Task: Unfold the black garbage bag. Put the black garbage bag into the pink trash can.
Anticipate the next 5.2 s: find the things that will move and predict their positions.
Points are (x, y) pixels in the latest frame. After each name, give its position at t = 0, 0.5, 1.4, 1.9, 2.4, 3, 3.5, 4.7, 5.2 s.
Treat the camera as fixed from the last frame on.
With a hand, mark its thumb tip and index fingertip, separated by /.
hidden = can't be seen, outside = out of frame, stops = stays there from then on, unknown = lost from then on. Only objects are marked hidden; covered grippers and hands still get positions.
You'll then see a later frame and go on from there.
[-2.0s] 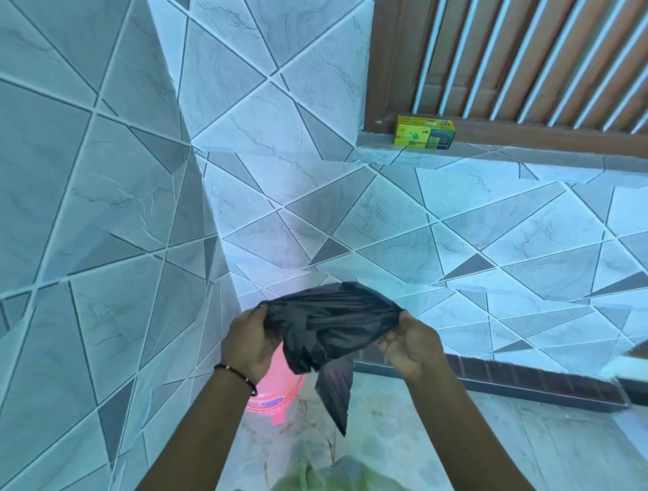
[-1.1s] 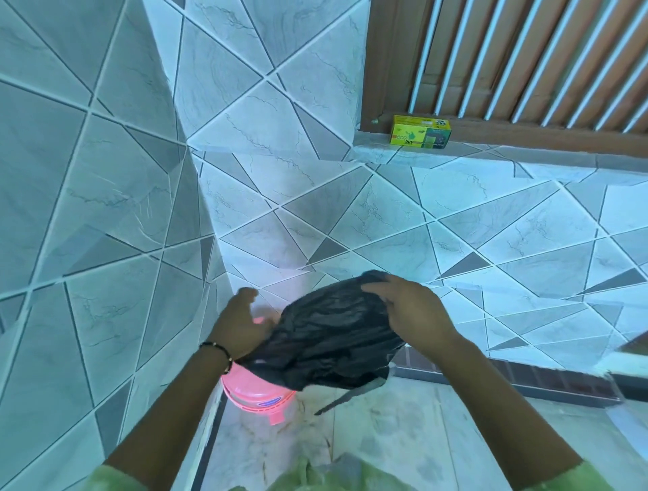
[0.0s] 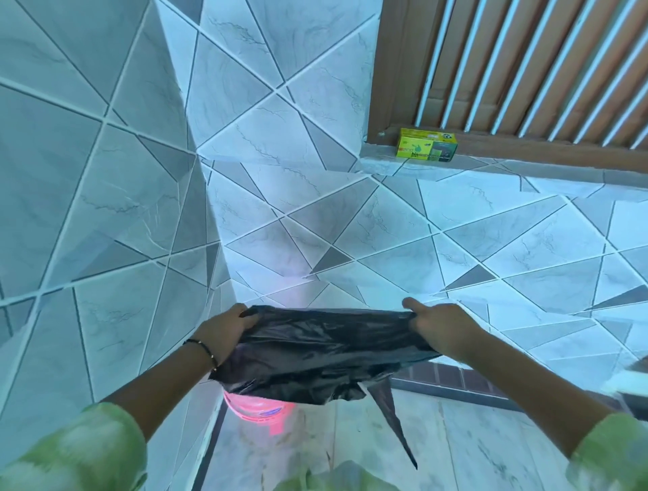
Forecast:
black garbage bag: (324, 351) (334, 318) (319, 368) (306, 372) (293, 376) (284, 344) (270, 340) (258, 383) (249, 383)
left hand: (263, 325)/(255, 315) (238, 326)/(257, 320) (244, 276)/(216, 303) unknown
right hand: (429, 327)/(421, 328) (440, 299)/(411, 285) (416, 319)/(418, 319) unknown

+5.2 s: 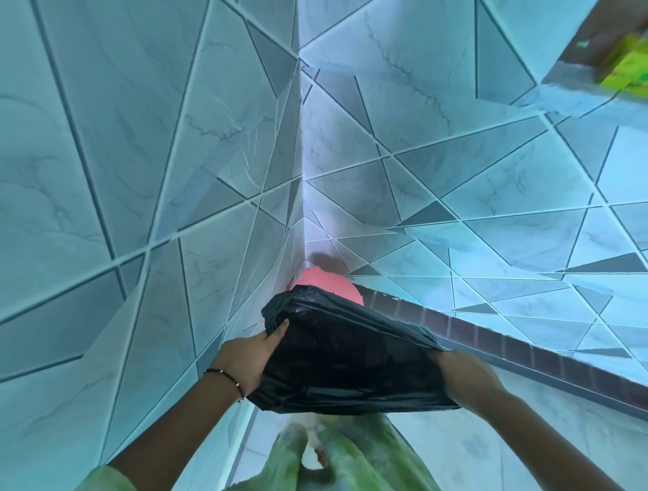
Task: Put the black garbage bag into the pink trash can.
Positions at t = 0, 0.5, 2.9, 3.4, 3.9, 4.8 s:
black garbage bag: (354, 361) (345, 361) (349, 349) (340, 341) (328, 341) (338, 344)

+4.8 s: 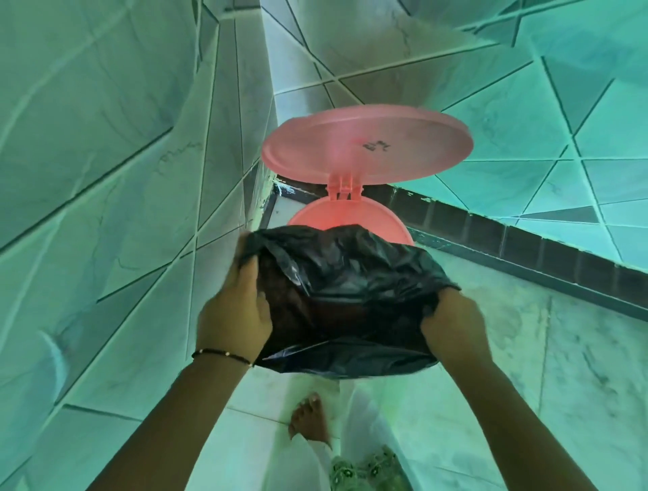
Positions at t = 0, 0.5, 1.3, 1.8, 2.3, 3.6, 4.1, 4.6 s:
black garbage bag: (346, 302) (341, 230) (332, 289) (346, 291) (346, 296) (349, 264) stops
left hand: (259, 288)/(250, 242) (201, 253)/(198, 239) (271, 286)/(263, 251) (265, 328)/(287, 307) (262, 331)/(255, 331) (264, 286)/(263, 258) (291, 312)/(294, 308) (289, 316)/(292, 316)
right hand: (435, 309)/(433, 310) (463, 263)/(458, 251) (393, 288)/(373, 279) (428, 335)/(402, 320) (435, 304)/(430, 287) (419, 257)/(418, 251) (416, 294)/(416, 281) (426, 291)/(390, 296)

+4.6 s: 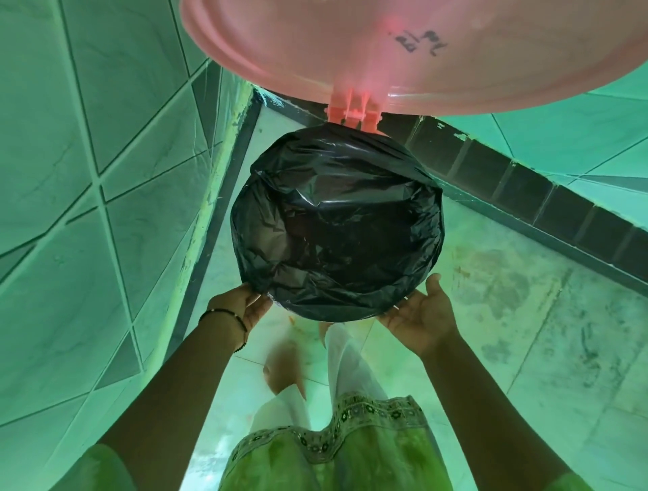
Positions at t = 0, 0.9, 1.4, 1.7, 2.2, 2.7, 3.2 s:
pink trash can lid: (413, 43) (413, 43) (413, 43) (413, 43) (413, 43) (351, 224) (336, 229)
left hand: (257, 284)/(262, 282) (300, 168)/(282, 136) (302, 141)/(312, 119) (290, 114)/(295, 136) (189, 80)/(203, 70) (233, 208)/(235, 194) (274, 270)/(263, 258)
right hand: (434, 273)/(387, 270) (413, 181)/(418, 161) (393, 132)/(394, 138) (384, 132)/(380, 137) (587, 115)/(537, 112) (485, 211)/(469, 207) (420, 272)/(423, 230)

